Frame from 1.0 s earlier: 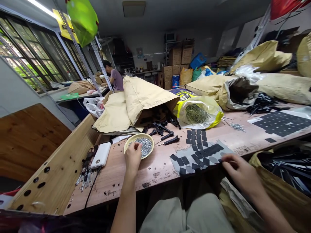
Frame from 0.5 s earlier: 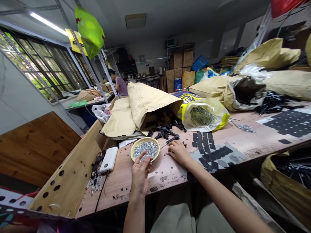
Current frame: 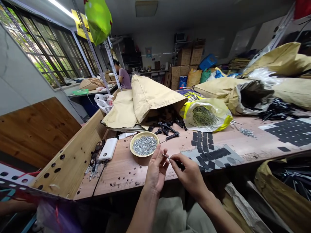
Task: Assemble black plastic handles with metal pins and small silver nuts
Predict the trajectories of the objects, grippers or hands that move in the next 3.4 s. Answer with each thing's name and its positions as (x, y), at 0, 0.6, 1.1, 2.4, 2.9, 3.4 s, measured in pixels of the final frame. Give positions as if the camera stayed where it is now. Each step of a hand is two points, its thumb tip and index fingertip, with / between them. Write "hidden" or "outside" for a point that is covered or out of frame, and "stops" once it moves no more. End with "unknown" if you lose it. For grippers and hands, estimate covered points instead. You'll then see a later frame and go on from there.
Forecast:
black plastic handle with metal pin: (178, 164) (177, 165) (178, 165) (226, 157) (259, 180) (257, 180)
left hand: (164, 152)/(160, 145) (164, 153)/(155, 144) (166, 155)/(157, 145) (148, 143)/(146, 138) (146, 146)/(146, 149) (145, 142)/(144, 142)
right hand: (171, 162)/(170, 162) (171, 162)/(169, 164) (172, 162)/(170, 163) (218, 156)/(219, 160) (248, 176)/(249, 176) (250, 176)/(253, 177)

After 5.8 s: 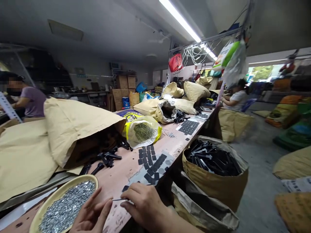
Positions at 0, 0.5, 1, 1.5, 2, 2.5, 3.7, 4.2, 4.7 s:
black plastic handle with metal pin: (124, 199) (122, 204) (125, 205) (127, 209) (125, 211) (126, 215) (126, 212) (166, 166) hidden
small silver nut: hidden hidden (115, 205) (118, 207) (118, 209) (119, 212) (120, 210) hidden hidden
right hand: (121, 204)/(123, 201) (121, 206)/(121, 205) (123, 209)/(121, 209) (128, 210)/(123, 212) (126, 213)/(122, 213) (125, 217)/(123, 220) (126, 215)/(124, 216) (161, 169)/(162, 170) (161, 171)/(162, 173)

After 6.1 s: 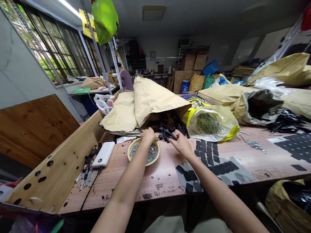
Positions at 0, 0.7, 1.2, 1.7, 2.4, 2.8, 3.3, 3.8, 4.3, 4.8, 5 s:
bunch of black plastic handles: (167, 134) (175, 138) (174, 141) (171, 141) (172, 139) (175, 139) (176, 140) (174, 143) (167, 137) stops
small bunch of metal pins: hidden hidden hidden hidden hidden hidden hidden hidden (200, 128) (195, 133) (191, 138)
left hand: (159, 140)/(151, 131) (164, 140)/(160, 131) (176, 147)/(171, 138) unknown
right hand: (170, 140)/(176, 137) (181, 144)/(181, 138) (180, 146)/(179, 139) (180, 146)/(181, 144) (176, 156)/(176, 142) (175, 157)/(176, 139) (174, 155)/(173, 142) (172, 159)/(172, 147) (213, 134)/(214, 134) (211, 141)/(214, 142) (209, 147)/(213, 149)

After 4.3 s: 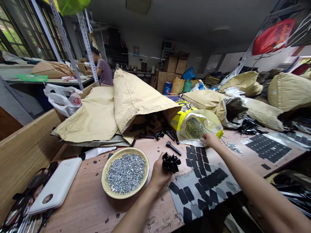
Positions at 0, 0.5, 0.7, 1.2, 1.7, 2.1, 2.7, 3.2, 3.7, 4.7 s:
small bunch of metal pins: (202, 139) (197, 147) (197, 158) (197, 161) (197, 171) stops
thin metal pin: hidden hidden hidden hidden (191, 147) (190, 154) (186, 151) (195, 145) (184, 151) (178, 146)
left hand: (176, 166)/(173, 162) (173, 167)/(172, 155) (174, 167)/(171, 153) (169, 169)/(167, 169) (175, 167)/(174, 161) (177, 167)/(173, 161) (176, 166)/(173, 161) (173, 168)/(172, 163) (172, 169)/(173, 164) (174, 166)/(172, 160)
right hand: (202, 140)/(202, 140) (201, 147)/(204, 148) (201, 155)/(203, 157) (193, 152)/(195, 150) (195, 151)/(195, 149) (192, 151)/(193, 147) (190, 148)/(192, 145) (199, 144)/(200, 140) (186, 148)/(186, 144) (192, 161)/(187, 161)

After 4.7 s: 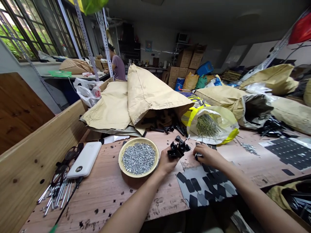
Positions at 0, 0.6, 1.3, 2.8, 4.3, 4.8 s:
bunch of black plastic handles: (178, 150) (178, 150) (175, 149) (176, 151) (182, 157) (184, 156)
left hand: (182, 157)/(181, 151) (183, 157)/(180, 153) (183, 154)/(180, 148) (185, 158)/(181, 150) (183, 162)/(183, 159) (186, 163)/(184, 158)
right hand: (201, 156)/(195, 155) (197, 156)/(194, 158) (188, 150)/(187, 145) (188, 149)/(182, 144) (184, 149)/(180, 145) unknown

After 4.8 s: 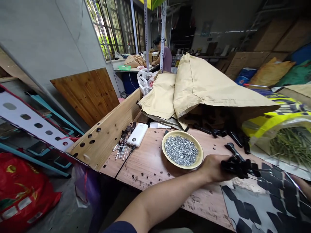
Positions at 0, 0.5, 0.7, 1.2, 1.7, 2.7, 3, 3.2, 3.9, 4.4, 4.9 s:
bunch of black plastic handles: (240, 168) (236, 163) (237, 162) (234, 162) (228, 159) (245, 158) (253, 176) (252, 189) (266, 220) (265, 214) (267, 212)
thin metal pin: hidden hidden (285, 167) (284, 165) (253, 153) hidden hidden hidden hidden hidden hidden
left hand: (241, 176)/(238, 169) (238, 169)/(239, 165) (237, 168)/(238, 166) (236, 169)/(237, 166) (237, 164)/(238, 157) (271, 175)/(254, 158) (282, 196)/(256, 173) (294, 210)/(260, 181) outside/(271, 208) outside/(269, 201) outside/(272, 203)

